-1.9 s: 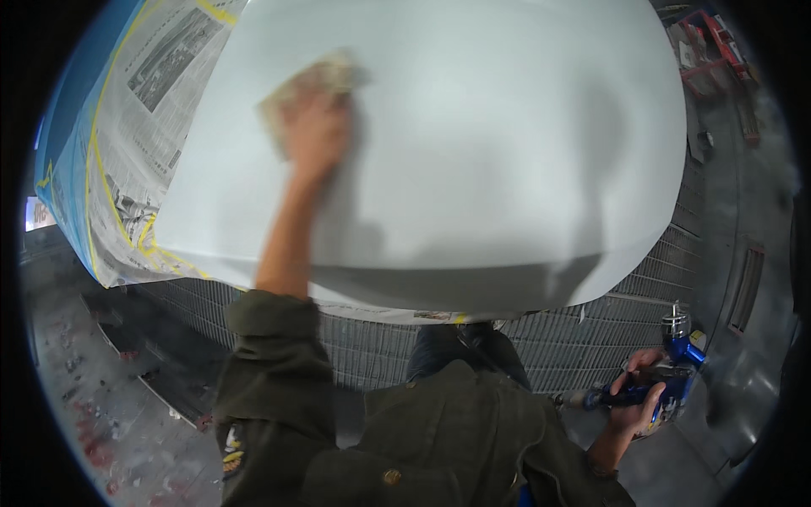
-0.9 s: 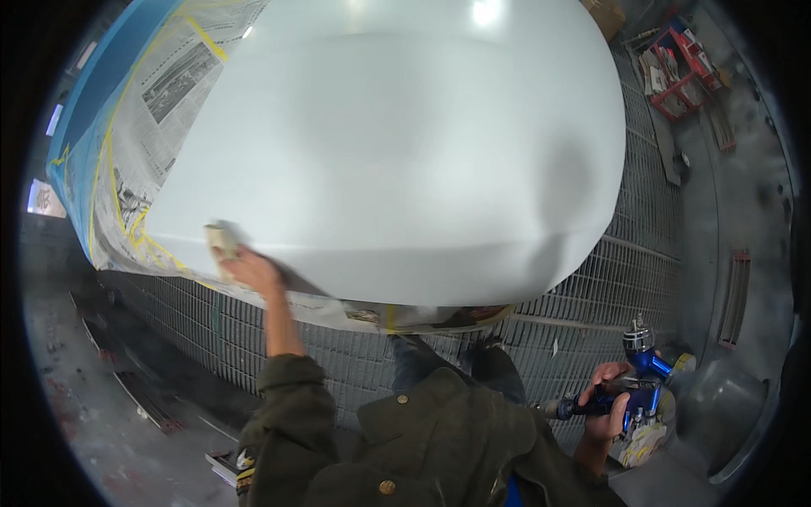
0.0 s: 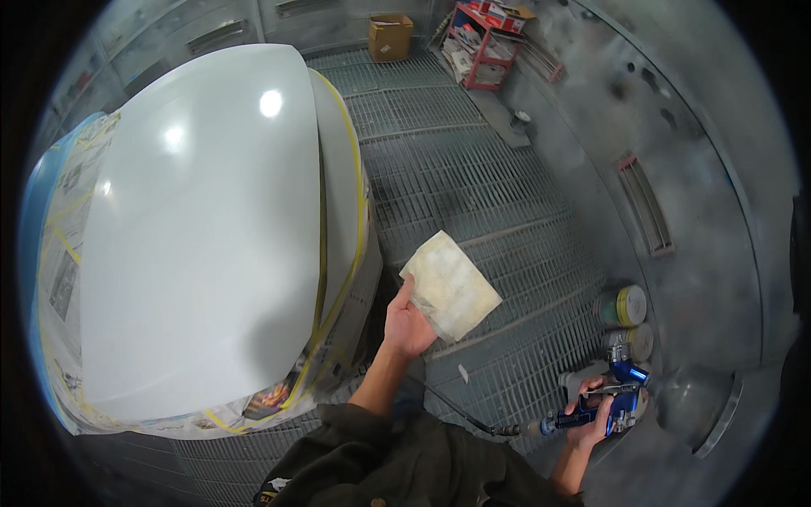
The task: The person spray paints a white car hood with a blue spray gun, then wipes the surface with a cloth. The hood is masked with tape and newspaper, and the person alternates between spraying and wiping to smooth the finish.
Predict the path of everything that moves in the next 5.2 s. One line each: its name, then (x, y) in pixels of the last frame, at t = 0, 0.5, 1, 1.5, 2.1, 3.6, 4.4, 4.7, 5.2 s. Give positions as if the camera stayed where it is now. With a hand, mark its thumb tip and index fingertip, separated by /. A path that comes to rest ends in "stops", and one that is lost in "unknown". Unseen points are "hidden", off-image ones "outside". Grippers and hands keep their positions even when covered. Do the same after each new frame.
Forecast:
beige folded cloth: (450, 286) (421, 214) (415, 144) (415, 107) (370, 53) (288, 29) (233, 68) (235, 66) (195, 75)
blue spray gun with gray cup: (625, 394) (575, 184) (521, 84) (479, 34) outside outside (218, 11) (203, 16) (184, 30)
gray air hose: (450, 406) (428, 296) (494, 133) hidden hidden (268, 8) (238, 21) (229, 25) (199, 32)
left hand: (410, 272)/(441, 260) (404, 209)/(415, 208) (415, 145)/(407, 146) (411, 107)/(404, 109) (366, 52)/(362, 55) (289, 26)/(285, 32) (230, 66)/(228, 74) (235, 68)/(232, 67) (195, 72)/(187, 80)
right hand: (616, 391)/(603, 373) (574, 186)/(552, 193) (527, 84)/(503, 82) (490, 32)/(484, 49) outside/(406, 3) outside/(264, 1) (224, 3)/(213, 20) (209, 8)/(201, 25) (189, 22)/(179, 40)

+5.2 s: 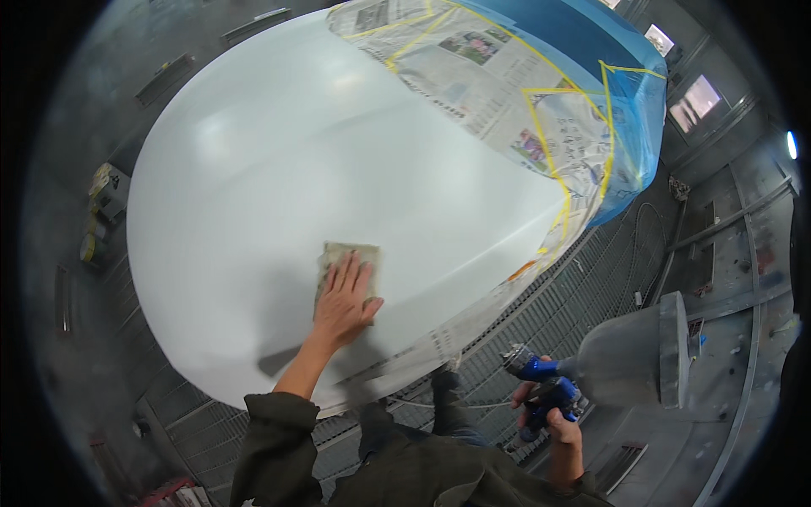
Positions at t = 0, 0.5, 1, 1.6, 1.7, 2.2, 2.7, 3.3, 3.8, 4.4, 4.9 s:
beige folded cloth: (347, 279) (531, 205) (453, 303) (262, 406) (244, 409) (211, 394) (312, 312) (250, 293) (194, 312) (251, 200) (385, 227)
blue spray gun with gray cup: (554, 387) (636, 341) (638, 287) (593, 250) (582, 253) (497, 288) (517, 254) (529, 257) (513, 244) (560, 247) (612, 254)
gray air hose: (475, 406) (569, 334) hidden hidden hidden hidden hidden hidden hidden hidden (525, 334)
left hand: (378, 301)/(366, 265) (545, 231)/(550, 205) (470, 322)/(475, 295) (264, 387)/(248, 400) (242, 393)/(229, 403) (225, 380)/(205, 382) (340, 322)/(325, 304) (279, 282)/(245, 273) (215, 294)/(190, 289) (286, 176)/(255, 171) (418, 251)/(407, 215)
right hand: (554, 415)/(545, 357) (636, 352)/(620, 322) (647, 302)/(621, 270) (618, 290)/(574, 293) (607, 294)/(564, 295) (526, 347)/(487, 328) (538, 297)/(491, 292) (544, 301)/(508, 293) (529, 293)/(489, 284) (572, 281)/(539, 279) (615, 272)/(599, 234)

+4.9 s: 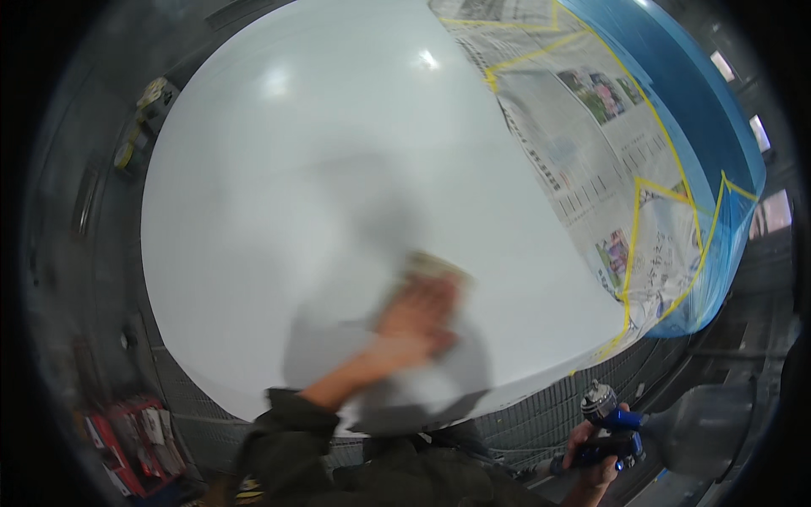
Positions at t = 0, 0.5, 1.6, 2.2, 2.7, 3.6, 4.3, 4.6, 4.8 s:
beige folded cloth: (427, 289) (576, 293) (560, 247) (349, 109) (299, 78) (390, 80) (426, 83) (466, 126) (380, 86)
blue spray gun with gray cup: (623, 436) (639, 455) (700, 375) (685, 308) (662, 268) (666, 290) (672, 293) (656, 273) (640, 251)
gray air hose: (507, 466) (559, 426) hidden hidden hidden hidden hidden hidden hidden
left hand: (450, 328)/(455, 284) (587, 344)/(599, 309) (580, 290)/(585, 257) (395, 109)/(367, 92) (327, 74)/(308, 67) (428, 118)/(423, 91) (465, 112)/(457, 84) (495, 158)/(493, 124) (430, 106)/(413, 81)
right hand: (612, 462)/(627, 402) (631, 471)/(643, 425) (705, 398)/(665, 371) (692, 336)/(656, 312) (687, 307)/(656, 285) (678, 309)/(646, 289) (680, 317)/(646, 296) (672, 295)/(636, 278) (675, 306)/(643, 281)

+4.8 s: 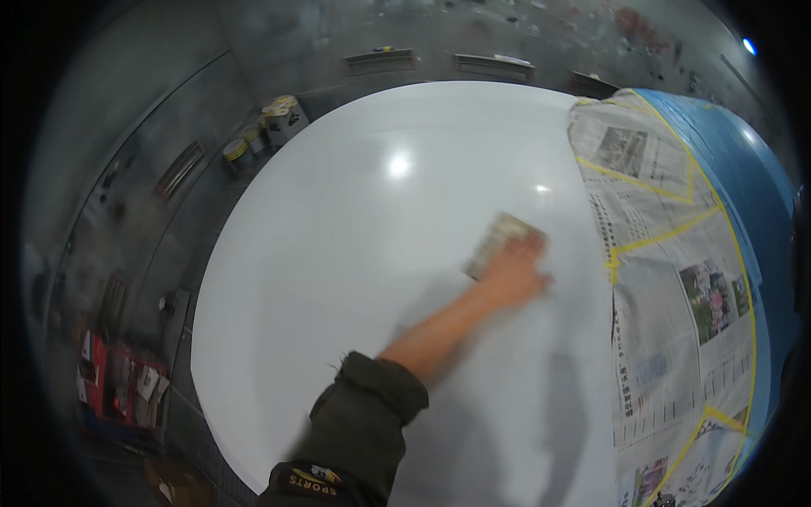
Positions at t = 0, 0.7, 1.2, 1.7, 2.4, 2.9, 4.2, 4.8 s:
beige folded cloth: (503, 250) (311, 269) (310, 268) (444, 319) (597, 415) (378, 422) (147, 403) (152, 504)
left hand: (545, 283)/(537, 244) (397, 250)/(369, 226) (340, 264)/(329, 250) (459, 344)/(470, 325) (589, 434)/(603, 423) (382, 439)/(392, 414) (144, 394)/(155, 393) (154, 498)/(161, 505)

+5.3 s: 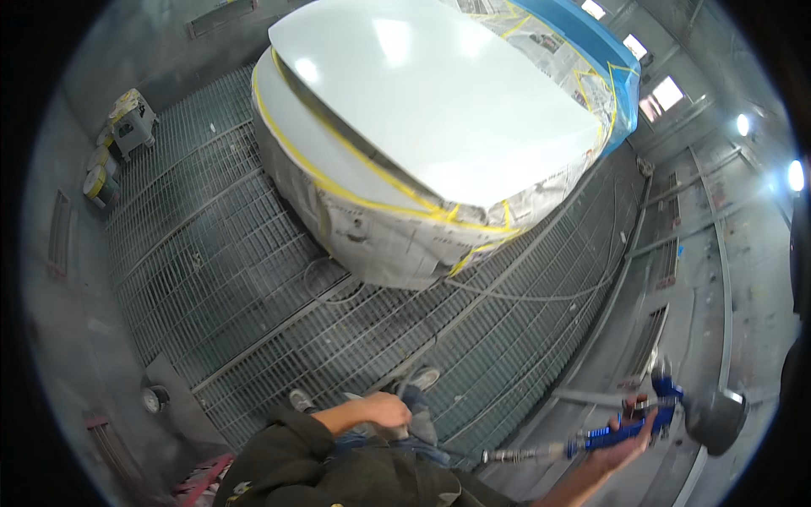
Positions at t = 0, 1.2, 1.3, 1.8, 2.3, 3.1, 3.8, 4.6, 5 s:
beige folded cloth: (393, 427) (123, 289) (119, 254) (121, 116) (152, 84) (205, 58) (219, 45) (287, 4) (341, 25)
blue spray gun with gray cup: (660, 408) (297, 80) (280, 67) (204, 59) (211, 39) (212, 11) (250, 19) (251, 24) (236, 59)
gray air hose: (412, 374) (144, 239) (133, 221) (170, 111) (184, 66) (195, 58) (215, 38) (234, 36) (232, 62)
left hand: (403, 421)/(400, 424) (123, 275)/(130, 281) (119, 238)/(126, 242) (127, 109)/(131, 116) (162, 79)/(164, 83) (209, 53)/(215, 57) (215, 40)/(223, 49) (284, 3)/(287, 9) (338, 29)/(348, 22)
right hand: (657, 412)/(653, 395) (285, 85)/(303, 86) (270, 74)/(286, 74) (207, 62)/(215, 63) (210, 42)/(215, 45) (212, 16)/(219, 20) (245, 19)/(245, 30) (247, 19)/(251, 36) (235, 50)/(251, 74)

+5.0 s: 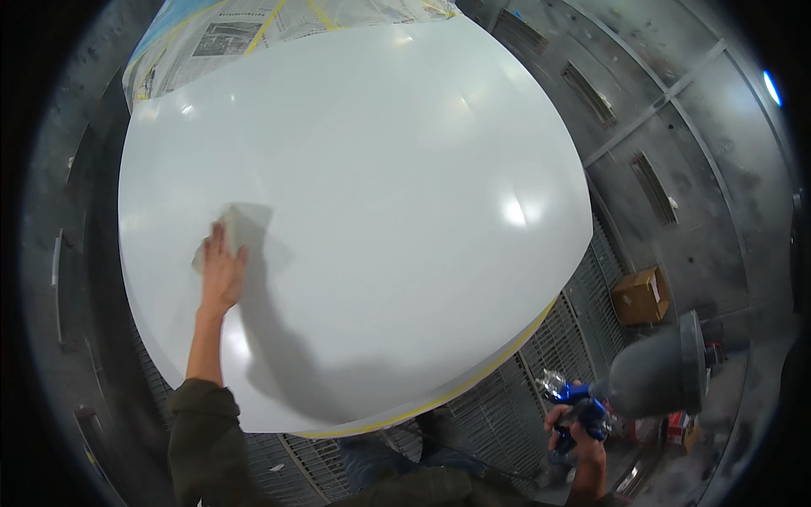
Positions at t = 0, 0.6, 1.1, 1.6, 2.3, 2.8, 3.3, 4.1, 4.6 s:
beige folded cloth: (224, 241) (528, 223) (198, 354) (415, 255) (240, 381) (458, 303) (561, 241) (243, 443) (341, 502)
blue spray gun with gray cup: (584, 409) (646, 375) (626, 355) (637, 350) (629, 409) (650, 378) (665, 376) (637, 473) outside
gray air hose: (475, 459) (510, 424) (476, 425) (476, 426) (488, 450) (565, 419) (571, 414) (531, 502) outside
left hand: (237, 249)/(217, 224) (530, 248)/(540, 228) (220, 347)/(191, 334) (449, 272)/(424, 238) (274, 387)/(246, 370) (485, 326)/(474, 293) (572, 261)/(560, 249) (264, 461)/(247, 443) outside/(335, 506)
right hand: (575, 425)/(576, 379) (636, 388)/(621, 382) (620, 371)/(601, 365) (629, 370)/(611, 363) (624, 426)/(619, 392) (648, 392)/(639, 363) (655, 387)/(645, 373) (630, 489)/(631, 452) outside

